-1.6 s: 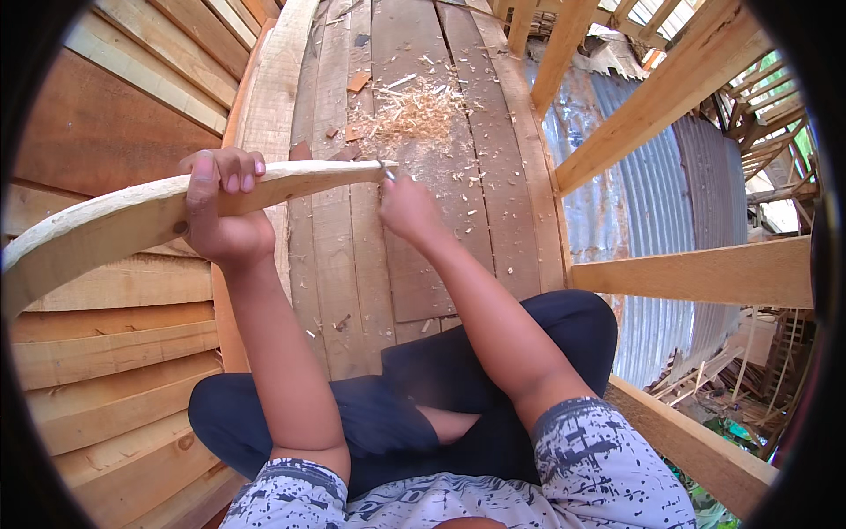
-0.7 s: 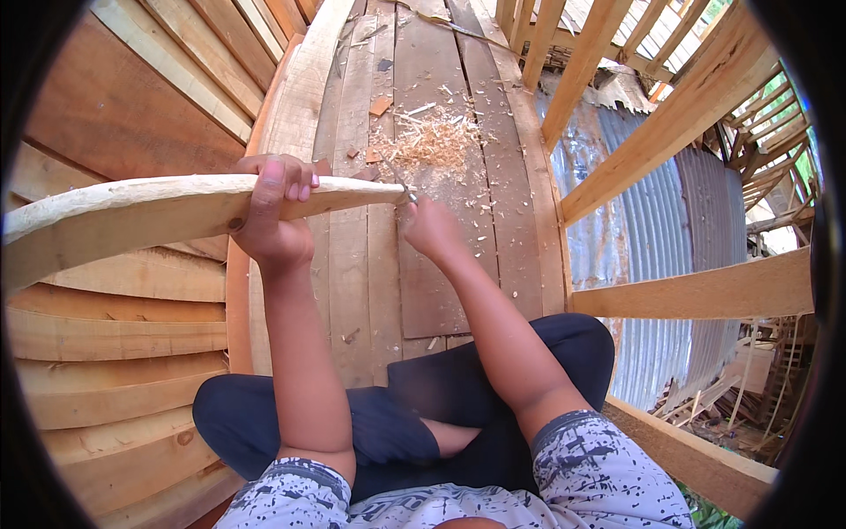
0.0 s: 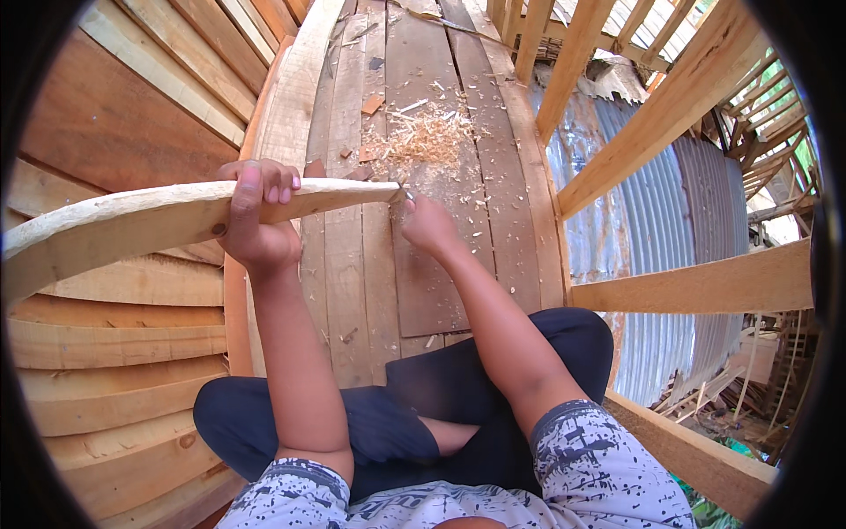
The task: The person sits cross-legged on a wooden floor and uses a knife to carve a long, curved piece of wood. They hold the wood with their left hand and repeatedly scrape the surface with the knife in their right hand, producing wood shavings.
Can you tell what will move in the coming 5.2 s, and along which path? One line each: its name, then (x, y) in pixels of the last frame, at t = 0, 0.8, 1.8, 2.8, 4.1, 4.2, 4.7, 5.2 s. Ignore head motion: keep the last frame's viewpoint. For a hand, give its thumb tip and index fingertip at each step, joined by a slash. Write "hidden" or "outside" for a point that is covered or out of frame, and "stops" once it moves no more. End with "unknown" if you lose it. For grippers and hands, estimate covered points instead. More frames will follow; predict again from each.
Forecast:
long pale wooden stave: (192, 212) (184, 213) (186, 209) (180, 213) (173, 216) (179, 228) (179, 210) (170, 226)
dark-handled knife: (408, 194) (417, 206) (410, 197) (407, 203) (392, 189) (385, 201) (405, 192) (424, 199)
left hand: (248, 174)/(257, 193) (238, 174)/(248, 196) (242, 176)/(251, 193) (232, 169)/(242, 196) (226, 176)/(239, 201) (228, 175)/(240, 200) (242, 168)/(248, 180) (221, 174)/(232, 198)
right hand: (403, 205)/(409, 207) (412, 213)/(417, 221) (397, 201)/(401, 212) (400, 210)/(404, 219) (377, 205)/(383, 212) (389, 208)/(396, 215) (395, 205)/(403, 212) (426, 207)/(436, 211)

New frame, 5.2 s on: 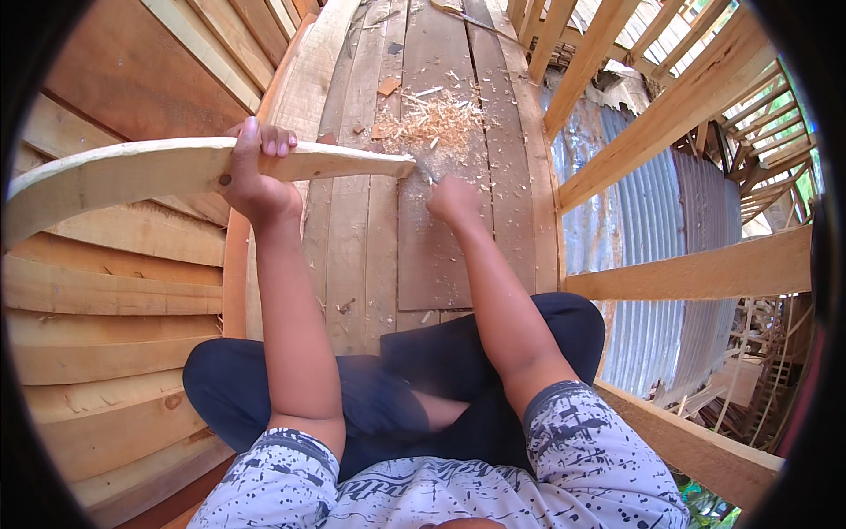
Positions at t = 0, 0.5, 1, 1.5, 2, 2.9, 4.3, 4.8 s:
long pale wooden stave: (192, 164) (190, 167) (199, 167) (192, 169) (156, 171) (118, 198) (114, 203) (123, 193)
dark-handled knife: (431, 179) (423, 163) (410, 156) (455, 125) (462, 125) (499, 230) (494, 238) (456, 255)
left hand: (252, 120)/(257, 145) (249, 136)/(256, 153) (262, 138)/(266, 157) (261, 132)/(268, 151) (235, 124)/(240, 137) (174, 145)/(186, 170) (171, 156)/(190, 172) (179, 145)/(190, 167)
right hand: (433, 186)/(441, 192) (426, 174)/(423, 184) (413, 165)/(417, 192) (448, 133)/(450, 163) (466, 139)/(469, 136) (524, 221)/(519, 207) (515, 225)/(507, 213) (477, 253)/(470, 242)

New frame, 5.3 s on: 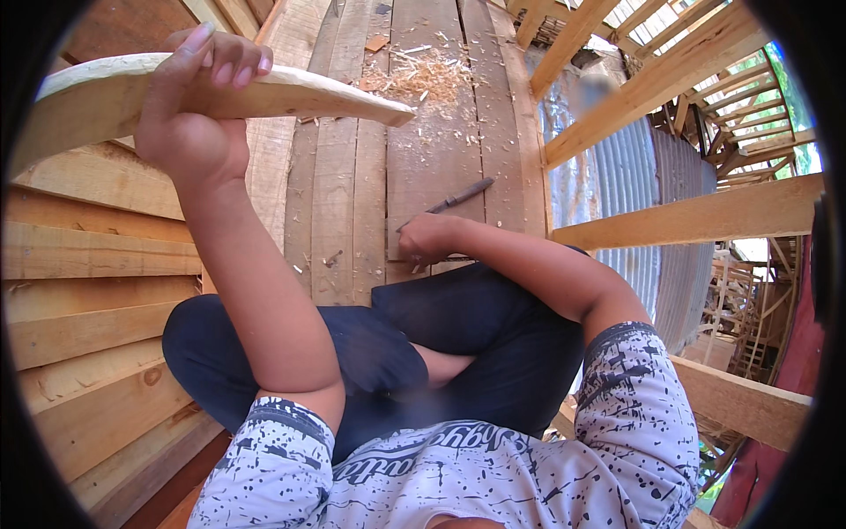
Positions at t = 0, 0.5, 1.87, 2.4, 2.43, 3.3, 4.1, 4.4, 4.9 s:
long pale wooden stave: (116, 97) (114, 100) (103, 112) (103, 96) (104, 93) (116, 79) (109, 87) (86, 106) (81, 108)
dark-handled knife: (447, 204) (447, 204) (471, 148) (446, 161) (447, 153) (425, 129) (417, 125) (400, 187) (388, 147)
left hand: (188, 46)/(195, 69) (189, 47)/(196, 73) (172, 55)/(181, 79) (187, 43)/(188, 67) (191, 43)/(192, 61) (205, 39)/(207, 52) (181, 42)/(182, 68) (165, 54)/(162, 73) (158, 55)/(156, 66)
right hand: (421, 270)/(419, 260) (419, 263)/(420, 254) (480, 150)/(483, 145) (473, 158)/(471, 150) (474, 154)/(471, 144) (451, 144)/(436, 130) (442, 139)/(425, 122) (440, 170)/(409, 165) (417, 160)/(401, 146)

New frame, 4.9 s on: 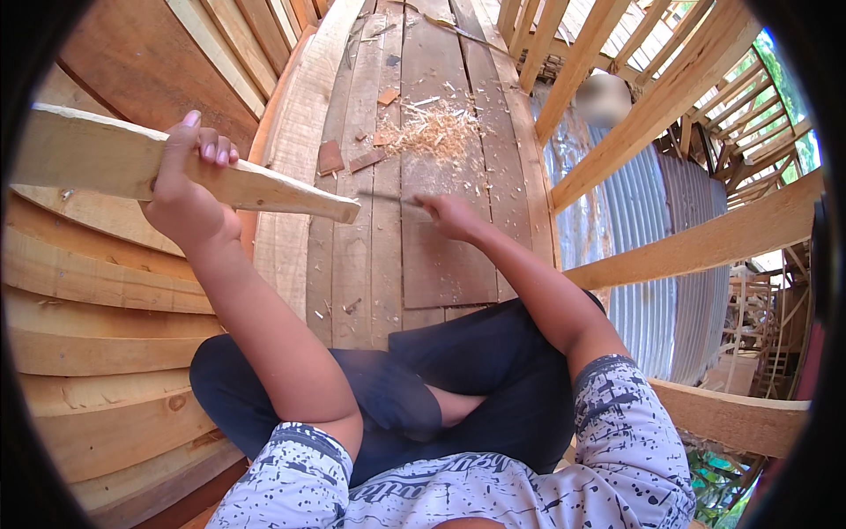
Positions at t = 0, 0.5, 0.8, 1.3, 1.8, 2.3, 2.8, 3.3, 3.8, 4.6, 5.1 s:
long pale wooden stave: (122, 159) (120, 164) (117, 163) (121, 168) (131, 159) (142, 147) stops
dark-handled knife: (403, 200) (413, 183) (435, 187) (463, 192) (483, 159) (477, 220) (458, 196) (446, 170) (463, 184) (465, 199) (502, 205)
left hand: (191, 119)/(190, 129) (188, 117)/(191, 136) (184, 116)/(186, 145) (182, 117)/(185, 148) (200, 115)/(206, 133) (214, 111)/(219, 121) (210, 110)/(216, 132) stops
right hand: (431, 212)/(415, 198) (443, 199)/(424, 187) (460, 199)/(438, 189) (492, 189)/(472, 182) (473, 176)/(474, 176) (428, 219)/(478, 227) (403, 203)/(456, 202) (409, 204)/(456, 177) (434, 210)/(477, 191) (433, 215)/(470, 205) (457, 211)/(498, 205)

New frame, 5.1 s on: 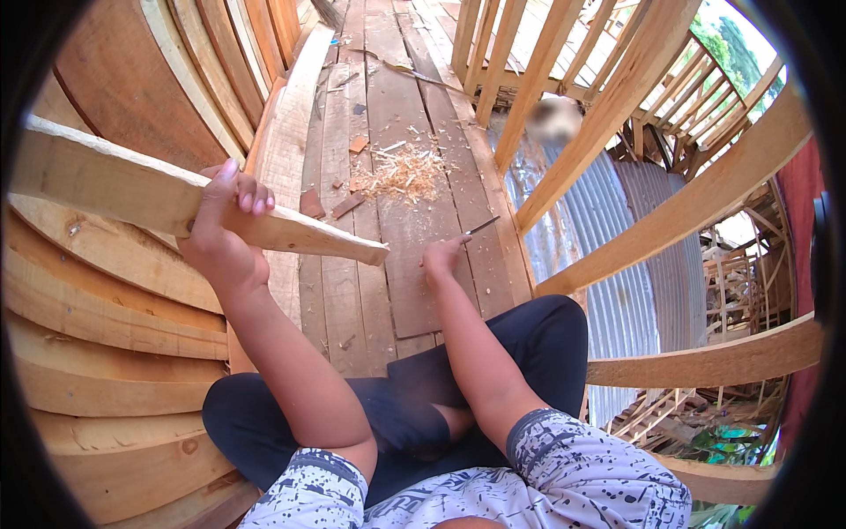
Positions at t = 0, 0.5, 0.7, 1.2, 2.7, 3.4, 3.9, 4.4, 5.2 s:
long pale wooden stave: (161, 197) (160, 202) (161, 199) (165, 198) (165, 203) (203, 183) (228, 172) (237, 159) (226, 144)
dark-handled knife: (467, 234) (434, 220) (464, 209) (445, 205) (470, 179) (479, 161) (463, 156) (450, 148) (420, 178)
left hand: (221, 165)/(226, 183) (219, 169)/(226, 183) (222, 169)/(228, 183) (227, 166)/(233, 187) (223, 169)/(229, 190) (258, 159)/(262, 183) (280, 153)/(282, 173) (293, 149)/(294, 161) (312, 168)/(304, 172)
right hand: (427, 246)/(463, 234) (426, 237)/(449, 219) (441, 228)/(467, 211) (448, 219)/(453, 201) (467, 194)/(465, 178) (486, 175)/(474, 160) (476, 164)/(460, 151) (459, 160)/(441, 145) (421, 202)/(428, 202)

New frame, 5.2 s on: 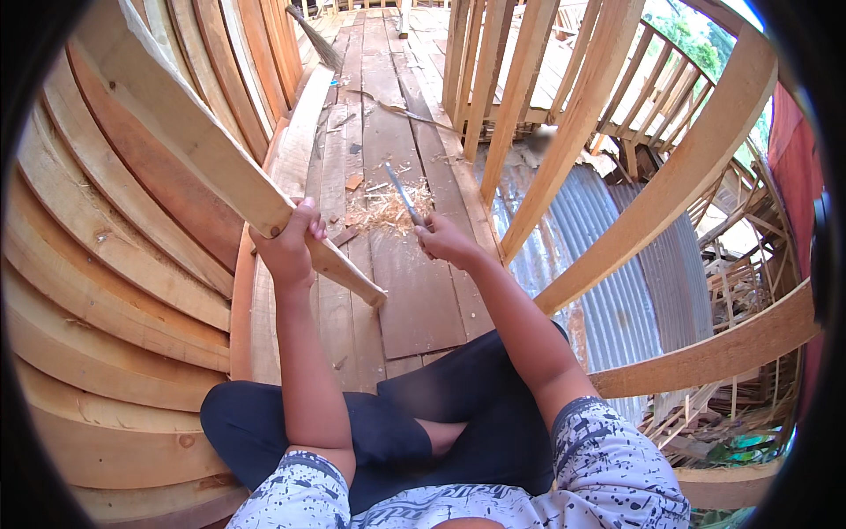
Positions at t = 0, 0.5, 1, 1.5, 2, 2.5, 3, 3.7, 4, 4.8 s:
long pale wooden stave: (238, 179) (258, 214) (250, 227) (273, 216) (265, 223) (254, 230) (275, 220) (269, 233) (257, 226) (241, 178)
dark-handled knife: (412, 212) (379, 248) (363, 242) (389, 239) (358, 235) (354, 243) (385, 239) (386, 247) (369, 257) (397, 256)
left hand: (308, 201)/(301, 204) (317, 210)/(314, 214) (295, 203)/(297, 214) (322, 197)/(321, 209) (313, 204)/(310, 218) (299, 214)/(300, 223) (324, 209)/(325, 219) (326, 222)/(324, 233) (341, 227)/(336, 237) (340, 223)/(335, 223)
right hand: (413, 233)/(421, 233) (380, 268)/(390, 267) (372, 251)/(376, 261) (389, 240)/(389, 252) (374, 236)/(376, 252) (374, 243)/(378, 256) (389, 240)/(392, 253) (394, 250)/(402, 260) (382, 263)/(389, 276) (398, 264)/(398, 273)

